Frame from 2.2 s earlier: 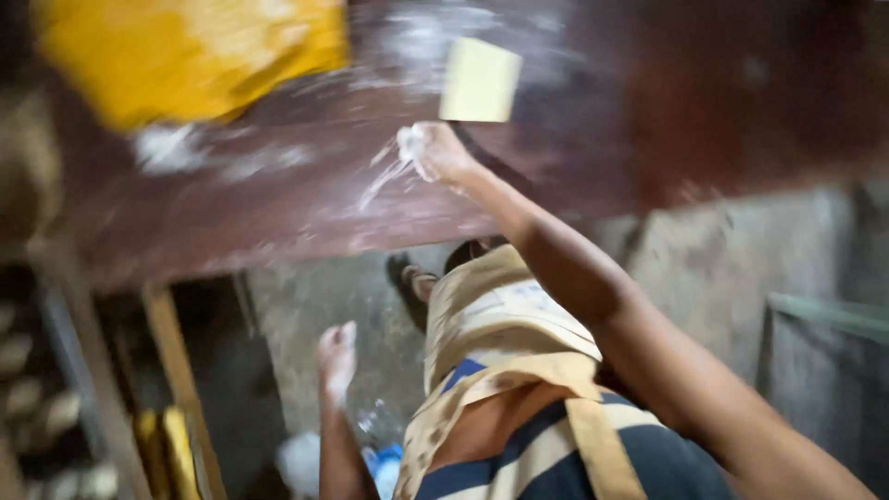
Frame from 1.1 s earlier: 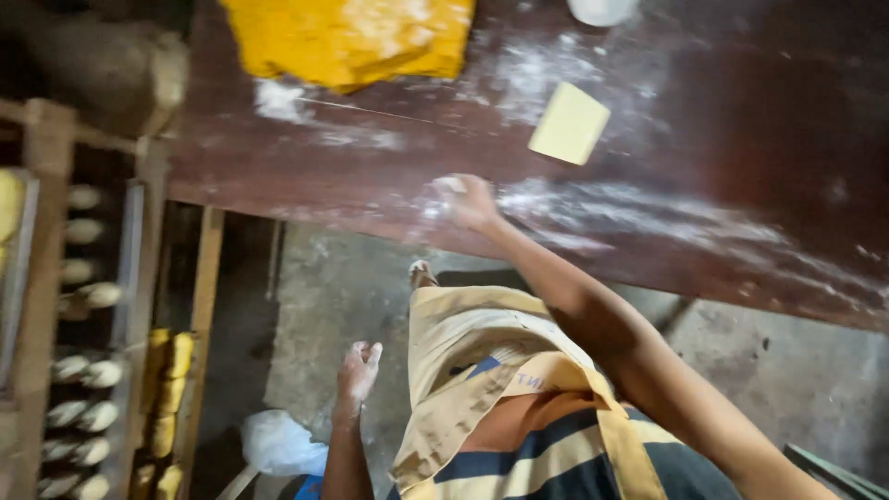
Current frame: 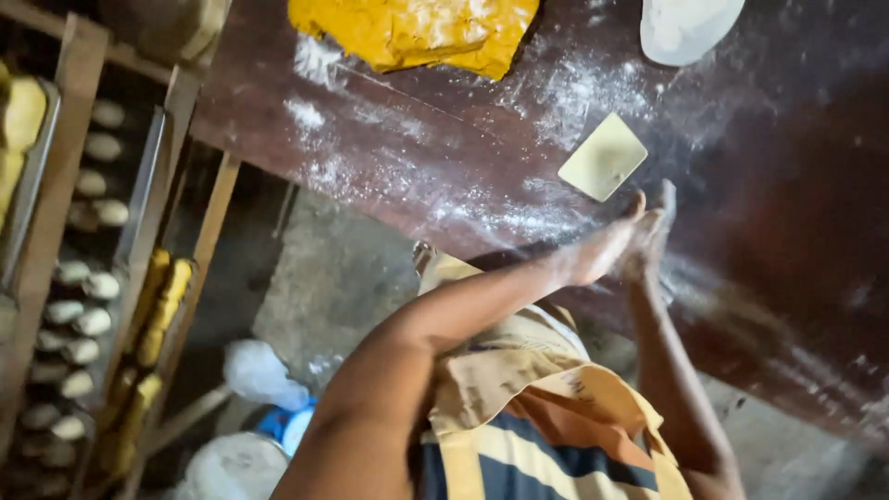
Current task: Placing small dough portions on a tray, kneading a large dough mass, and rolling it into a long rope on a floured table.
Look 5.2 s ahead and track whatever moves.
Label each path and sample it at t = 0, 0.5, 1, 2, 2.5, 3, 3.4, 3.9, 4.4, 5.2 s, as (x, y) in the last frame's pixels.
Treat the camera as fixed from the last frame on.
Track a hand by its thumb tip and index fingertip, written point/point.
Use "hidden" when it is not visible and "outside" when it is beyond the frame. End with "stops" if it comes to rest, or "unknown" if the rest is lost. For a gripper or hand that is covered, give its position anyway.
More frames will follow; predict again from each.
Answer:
pale yellow plastic dough scraper: (603, 157) (592, 165) (545, 144) outside outside outside (371, 5) (371, 33) (420, 9) outside
smaller piece of yellow dough: hidden hidden hidden hidden hidden (353, 40) (373, 54) (360, 57) (375, 83) (391, 106)
left hand: (640, 185)/(671, 218) (353, 166)/(354, 169) (295, 107)/(264, 95) (276, 41)/(279, 35) (377, 66)/(353, 28) (272, 7)/(279, 9) outside outside/(316, 13) (351, 71)/(320, 16) (439, 71)/(387, 42)
right hand: (655, 210)/(682, 205) (588, 160)/(656, 167) (560, 124)/(573, 134) outside (362, 33)/(369, 33) outside outside/(386, 6) (367, 32)/(381, 36) (427, 22)/(435, 32) (532, 62)/(545, 80)

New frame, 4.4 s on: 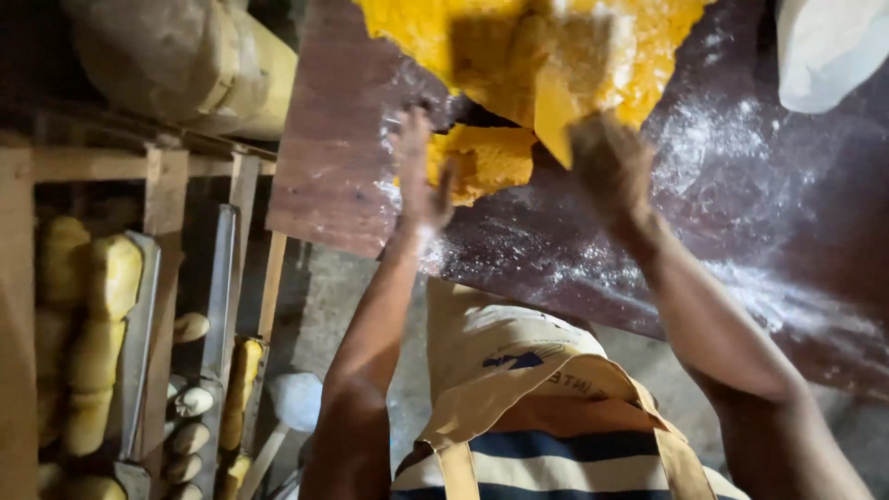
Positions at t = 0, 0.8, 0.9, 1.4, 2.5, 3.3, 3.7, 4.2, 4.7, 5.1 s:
pale yellow plastic dough scraper: (558, 108) (591, 24) stops
smaller piece of yellow dough: (475, 161) (482, 174) (485, 171) (568, 237) (722, 179) (706, 199) (706, 187) (736, 248) (708, 235) (717, 267)
left hand: (457, 159)/(434, 115) (548, 147)/(483, 115) (544, 150)/(488, 122) (617, 304)/(627, 286) (768, 212)/(752, 172) (582, 264)/(581, 230) (703, 172)/(690, 143) (746, 243)/(733, 214) (761, 213)/(745, 198) (711, 314)/(744, 299)
right hand: (574, 128)/(578, 134) (662, 141)/(671, 154) (661, 161)/(666, 175) (642, 234)/(652, 220) (682, 303)/(715, 269) (625, 309)/(650, 273) (792, 279)/(814, 280) (761, 263)/(765, 243) (746, 219)/(770, 210) (713, 331)/(746, 306)

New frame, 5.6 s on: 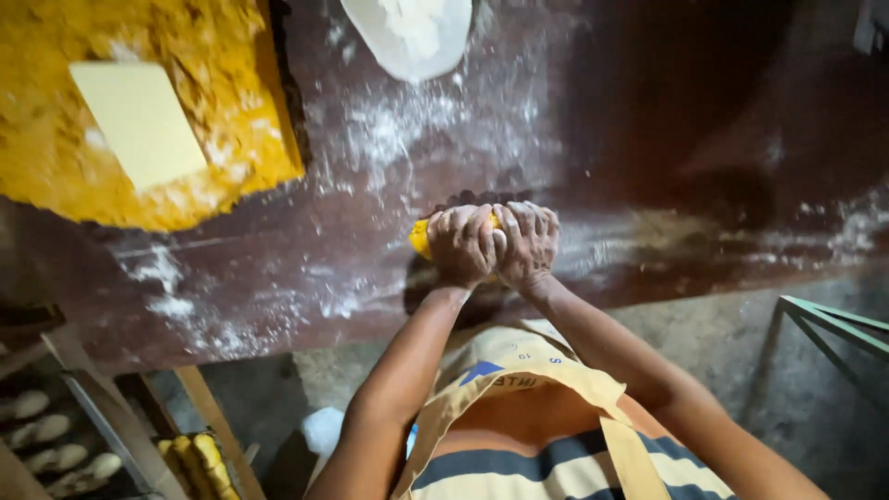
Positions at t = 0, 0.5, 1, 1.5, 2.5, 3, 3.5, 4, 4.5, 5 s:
smaller piece of yellow dough: (486, 226) (481, 221) (487, 256) (491, 238) (499, 250) (499, 247) (486, 242) (491, 234) (500, 261) (494, 248)
left hand: (488, 226)/(490, 205) (490, 207)/(478, 202) (491, 261)/(495, 251) (491, 216)/(492, 203) (353, 225)/(408, 193) (384, 199)/(423, 193) (394, 200)/(358, 184) (487, 206)/(478, 199) (482, 312)/(490, 291) (494, 255)/(494, 231)
right hand: (492, 238)/(497, 205) (495, 211)/(502, 184) (509, 268)/(511, 261) (494, 223)/(503, 198) (487, 276)/(485, 274) (510, 254)/(517, 259) (557, 203)/(572, 174) (488, 220)/(493, 191) (493, 342)/(501, 299) (497, 251)/(498, 228)

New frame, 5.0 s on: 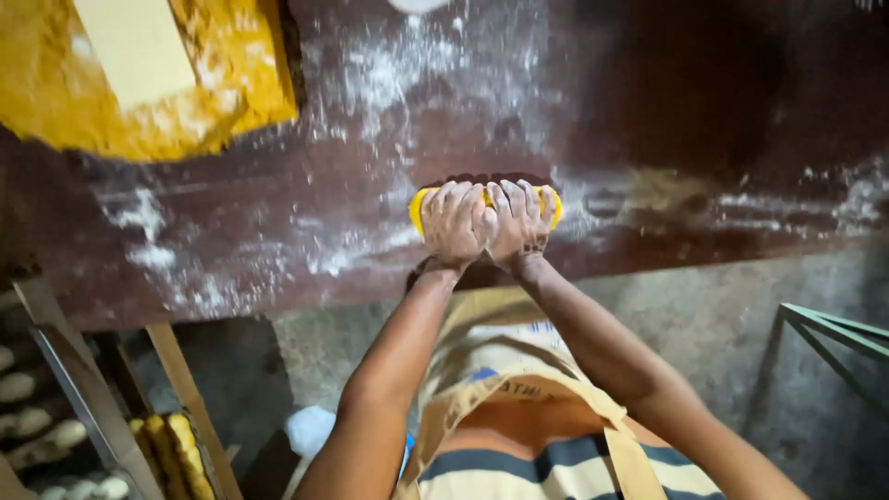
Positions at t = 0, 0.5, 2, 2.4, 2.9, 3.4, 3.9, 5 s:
smaller piece of yellow dough: (486, 207) (490, 244) (483, 200) (478, 186) (480, 240) (471, 239) (663, 229) (463, 218)
left hand: (485, 204)/(486, 181) (479, 285)/(476, 253) (477, 186)/(457, 149) (468, 172)/(453, 135) (383, 252)/(366, 229) (446, 221)/(432, 218) (671, 252)/(661, 205) (325, 244)/(302, 209)
right hand: (488, 203)/(491, 179) (482, 276)/(499, 248) (481, 194)/(488, 152) (469, 181)/(476, 129) (564, 233)/(587, 207) (504, 225)/(522, 218) (658, 244)/(690, 206) (499, 238)/(500, 182)

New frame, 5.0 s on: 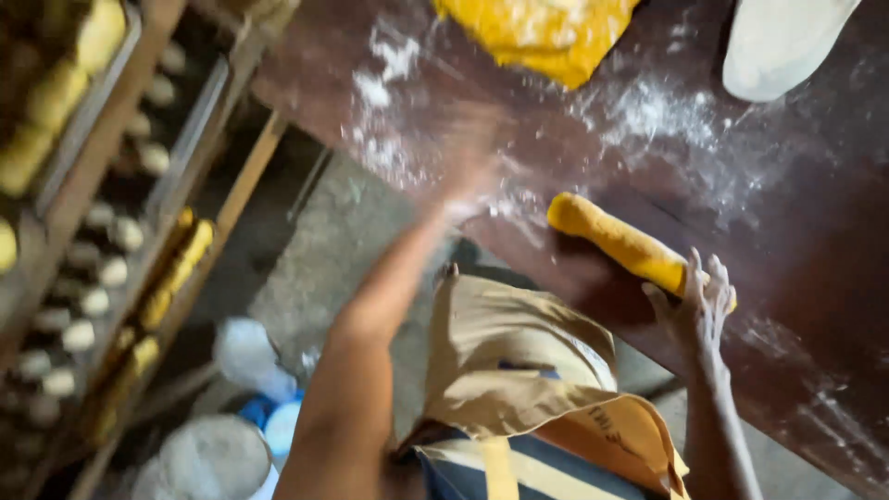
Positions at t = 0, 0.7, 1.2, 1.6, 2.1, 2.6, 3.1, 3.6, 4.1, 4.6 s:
smaller piece of yellow dough: (639, 253) (653, 231) (653, 231) (653, 231) (653, 231) (617, 245) (626, 252) (610, 270) (615, 288) (648, 232)
left hand: (514, 191)/(522, 154) (397, 141)/(408, 158) (601, 85)/(623, 114) (728, 163)/(725, 153) (622, 109)/(651, 106) (600, 244)/(613, 223) (609, 250)/(611, 231) (587, 242)/(573, 229) (568, 285)/(569, 251) (636, 187)/(644, 154)
right hand: (648, 289)/(691, 248) outside/(765, 8) (623, 139)/(642, 127) (703, 172)/(685, 150) (632, 132)/(655, 128) (608, 249)/(614, 239) (610, 245)/(630, 236) (590, 247)/(605, 240) (580, 296)/(603, 278) (673, 196)/(713, 173)

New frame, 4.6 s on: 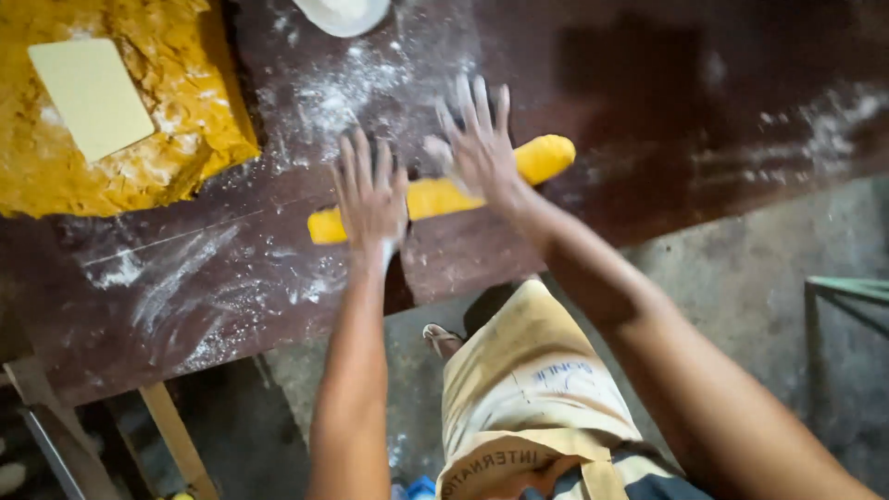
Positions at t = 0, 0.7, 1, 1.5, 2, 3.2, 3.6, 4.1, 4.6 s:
smaller piece of yellow dough: (442, 196) (472, 231) (464, 264) (456, 177) (458, 254) (467, 230) (464, 245) (442, 161) (463, 260)
left hand: (398, 172)/(375, 142) (472, 220)/(451, 227) (478, 280)/(454, 253) (412, 134)/(380, 115) (413, 285)/(378, 261) (328, 249)/(330, 265) (366, 298)/(339, 281) (284, 203)/(229, 185) (464, 297)/(450, 258)
right hand: (430, 148)/(436, 100) (519, 213)/(533, 210) (519, 261)/(540, 233) (489, 128)/(503, 74) (461, 279)/(468, 244) (560, 195)/(573, 201) (552, 252)/(571, 218) (528, 107)/(542, 53) (460, 291)/(458, 255)

